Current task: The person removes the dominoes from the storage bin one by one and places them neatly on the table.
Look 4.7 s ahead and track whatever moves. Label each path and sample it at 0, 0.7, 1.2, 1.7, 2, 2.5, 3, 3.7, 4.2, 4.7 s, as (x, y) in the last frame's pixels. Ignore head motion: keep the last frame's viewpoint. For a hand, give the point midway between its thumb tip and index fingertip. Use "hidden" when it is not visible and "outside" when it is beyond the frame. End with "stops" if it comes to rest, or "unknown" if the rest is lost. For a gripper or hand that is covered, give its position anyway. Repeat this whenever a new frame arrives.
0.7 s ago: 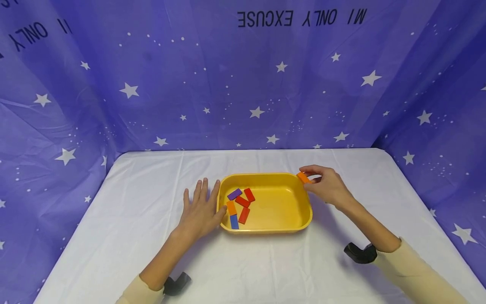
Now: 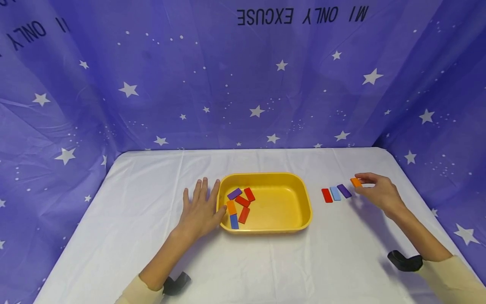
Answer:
right hand: (356, 183) (355, 187) (352, 188) (352, 189) (352, 186) (331, 178) (295, 186) (253, 205) (244, 208) (243, 209)

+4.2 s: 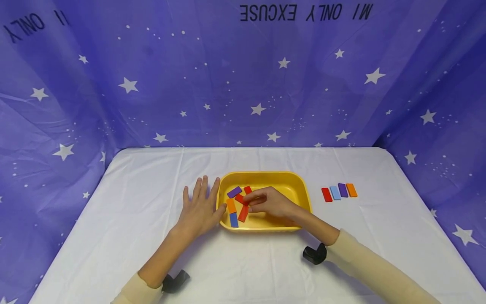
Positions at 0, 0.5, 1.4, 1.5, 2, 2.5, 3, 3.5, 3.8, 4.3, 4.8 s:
red domino: (243, 214) (243, 214) (244, 215) (245, 216) (246, 214) (259, 199) (280, 186) (320, 188) (348, 188) (366, 186) (361, 187)
right hand: (244, 207) (243, 208) (242, 214) (243, 215) (244, 215) (255, 201) (278, 189) (318, 188) (346, 188) (365, 186) (363, 187)

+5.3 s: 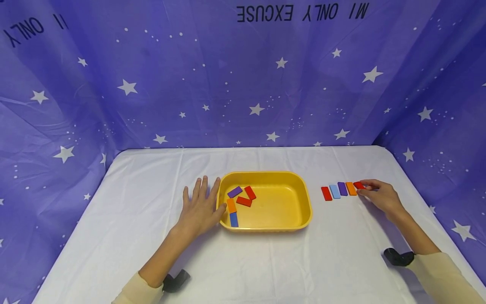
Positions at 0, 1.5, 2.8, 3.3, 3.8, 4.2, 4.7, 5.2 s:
right hand: (361, 187) (302, 174) (254, 184) (253, 186) (249, 190) (248, 192) stops

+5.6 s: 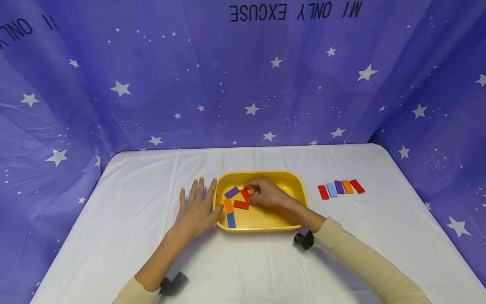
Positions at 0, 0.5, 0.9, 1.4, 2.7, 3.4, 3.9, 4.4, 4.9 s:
red domino: (245, 194) (246, 195) (247, 195) (255, 188) (331, 203) (329, 210) stops
right hand: (245, 196) (246, 196) (247, 196) (255, 189) (333, 204) (331, 211) (331, 212) (331, 211) (334, 200)

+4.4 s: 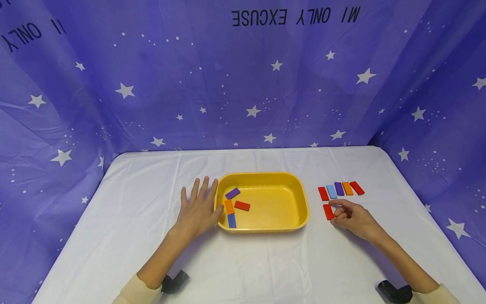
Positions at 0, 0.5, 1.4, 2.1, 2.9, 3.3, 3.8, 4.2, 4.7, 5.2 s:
red domino: (242, 206) (242, 206) (242, 206) (242, 206) (241, 205) (241, 206) (242, 206) (244, 202) (251, 193) (267, 184)
right hand: (331, 212) (334, 200) (261, 194) (243, 201) (239, 206) (239, 207) (240, 208) (241, 206) (247, 196) (264, 186)

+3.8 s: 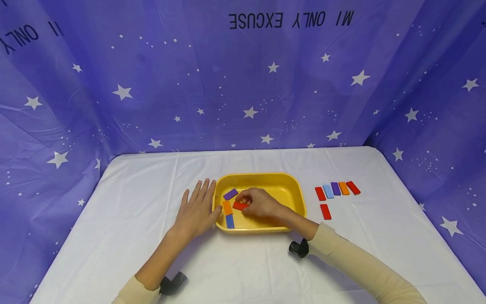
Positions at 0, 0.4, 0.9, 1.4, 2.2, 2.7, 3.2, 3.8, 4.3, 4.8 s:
red domino: (240, 206) (242, 203) (248, 193) (264, 184) (308, 177) (332, 183) (339, 197) (337, 204) (335, 205) (335, 208)
right hand: (238, 209) (239, 206) (245, 197) (261, 186) (305, 177) (329, 184) (337, 197) (335, 206) stops

